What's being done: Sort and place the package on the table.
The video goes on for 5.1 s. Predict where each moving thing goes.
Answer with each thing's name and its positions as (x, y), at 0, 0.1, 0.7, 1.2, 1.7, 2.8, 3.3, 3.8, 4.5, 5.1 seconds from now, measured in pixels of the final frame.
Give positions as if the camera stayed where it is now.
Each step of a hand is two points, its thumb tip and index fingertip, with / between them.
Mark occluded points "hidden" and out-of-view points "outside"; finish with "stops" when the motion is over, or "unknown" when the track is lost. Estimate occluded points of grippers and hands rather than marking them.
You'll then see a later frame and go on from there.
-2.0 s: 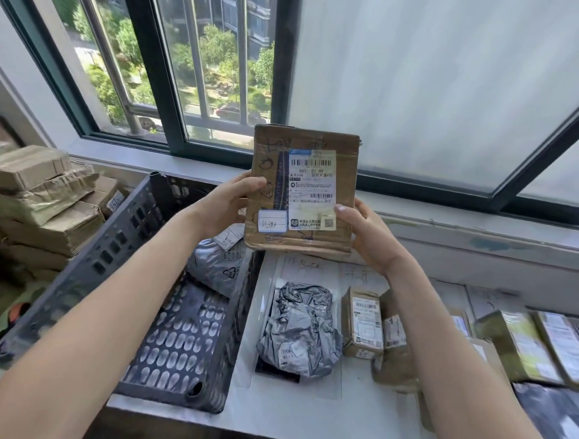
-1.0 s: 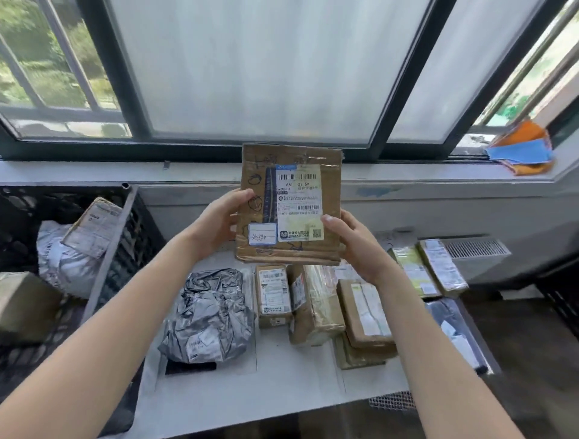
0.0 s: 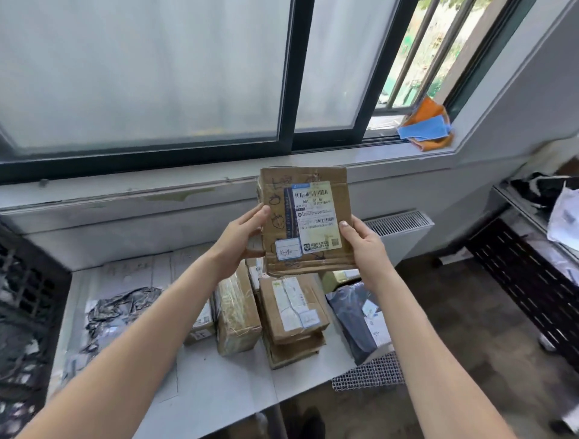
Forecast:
large brown cardboard box with labels: (307, 220) (316, 221) (355, 233) (351, 242) stops
left hand: (268, 208)/(275, 205) (283, 210)/(287, 208) (342, 222)/(349, 229) (339, 234)/(347, 241) (326, 222)/(316, 226) outside outside outside outside outside
right hand: (342, 223)/(336, 214) (352, 224)/(346, 215) (391, 223)/(386, 219) (388, 230)/(383, 228) (392, 213)/(394, 203) outside outside outside outside outside

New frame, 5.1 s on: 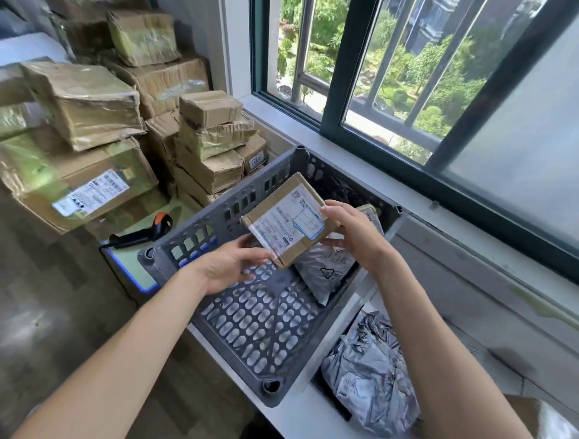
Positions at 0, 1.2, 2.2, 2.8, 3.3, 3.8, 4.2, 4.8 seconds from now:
small taped cardboard box with white label: (289, 220) (300, 203) (307, 245) (369, 250) (463, 301) (479, 348) (453, 328) (498, 390)
left hand: (272, 257)/(273, 239) (271, 236)/(283, 234) (279, 219)/(291, 223) (316, 216)/(337, 232) (440, 288)/(440, 277) (440, 320)/(449, 311) (415, 301)/(432, 306) (479, 361)/(475, 352)
right hand: (320, 210)/(313, 207) (282, 250)/(290, 232) (331, 250)/(339, 221) (390, 279)/(403, 238) (484, 327)/(436, 297) (506, 372)/(506, 344) (473, 360)/(492, 333) (532, 403)/(530, 389)

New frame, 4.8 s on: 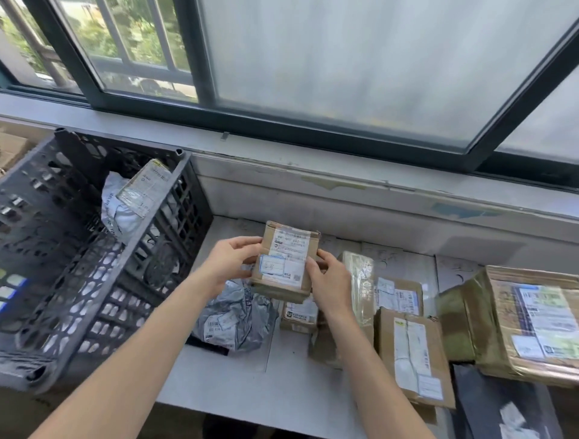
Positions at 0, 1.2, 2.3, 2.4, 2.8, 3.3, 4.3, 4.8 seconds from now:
small taped cardboard box with white label: (286, 261) (311, 276) stops
small flat box covered by a white label: (145, 187) (145, 187) (145, 187) (145, 187) (136, 190) (100, 166) (293, 220) (392, 256)
left hand: (263, 247)/(264, 242) (289, 264)/(293, 257) (93, 204)/(89, 187) (96, 204)/(93, 187) (130, 203)/(128, 180) (98, 179)/(103, 170) (264, 207)/(276, 208) (362, 249)/(362, 235)
right hand: (310, 256)/(316, 247) (332, 286)/(327, 282) (104, 198)/(113, 177) (115, 191)/(122, 173) (150, 189)/(158, 162) (118, 173)/(140, 153) (305, 238)/(321, 218) (405, 270)/(407, 255)

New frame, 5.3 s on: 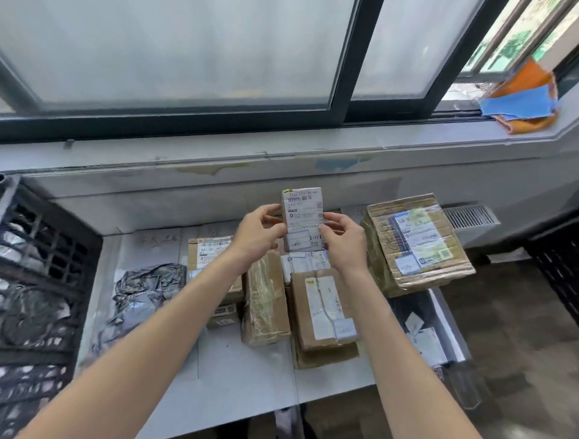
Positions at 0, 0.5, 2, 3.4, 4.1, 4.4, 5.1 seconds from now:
small flat box covered by a white label: (303, 219) (309, 236) (301, 245) stops
left hand: (287, 225)/(281, 206) (305, 231)/(305, 242) (99, 208)/(78, 192) outside outside outside outside
right hand: (321, 226)/(322, 217) (326, 240)/(318, 235) (123, 224)/(135, 195) outside outside outside outside

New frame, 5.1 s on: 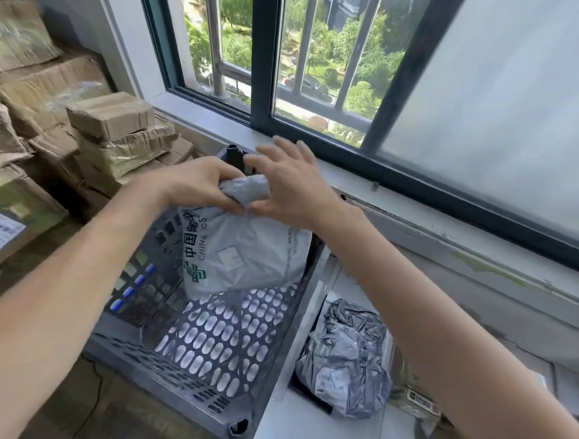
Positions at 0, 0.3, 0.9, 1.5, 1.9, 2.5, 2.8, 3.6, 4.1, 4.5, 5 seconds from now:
light grey China Post mailer bag: (244, 243) (240, 245) (248, 203) (271, 197) (379, 203) outside (548, 382) (494, 383) (493, 366) stops
left hand: (244, 214)/(252, 199) (242, 204)/(248, 180) (208, 207)/(209, 195) (227, 192)/(230, 185) (329, 187)/(327, 185) (519, 285)/(515, 285) (486, 332)/(479, 333) (439, 345)/(426, 338) (402, 259)/(383, 228) (279, 227)/(257, 203) (266, 225)/(252, 214)
right hand: (247, 207)/(247, 158) (254, 227)/(257, 202) (282, 220)/(283, 210) (309, 217)/(308, 208) (412, 229)/(410, 222) outside outside (538, 392)/(542, 389) (447, 270)/(460, 244) (292, 227)/(304, 196) (284, 226)/(301, 192)

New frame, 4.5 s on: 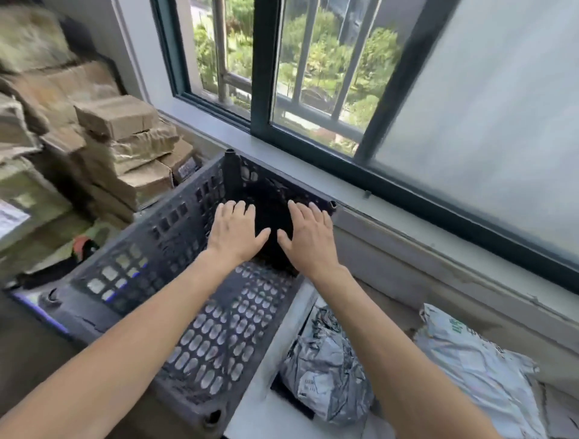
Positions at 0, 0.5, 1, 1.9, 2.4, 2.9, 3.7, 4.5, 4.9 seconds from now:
black plastic mailer bag with white label: (270, 215) (270, 215) (256, 226) (260, 212) (265, 184) (274, 250) (315, 241) (360, 242) (401, 282)
left hand: (268, 228)/(249, 204) (258, 226)/(246, 216) (235, 228)/(227, 226) (202, 191)/(215, 202) (212, 180)/(227, 184) (236, 197)/(245, 209) (277, 235)/(290, 230) (323, 252)/(333, 237) (364, 266)/(366, 237)
right hand: (280, 228)/(294, 199) (276, 228)/(293, 196) (280, 227)/(285, 214) (309, 220)/(302, 217) (316, 234)/(335, 205) (366, 205)/(371, 198) (355, 234)/(357, 221) (407, 267)/(408, 232) (460, 305)/(470, 287)

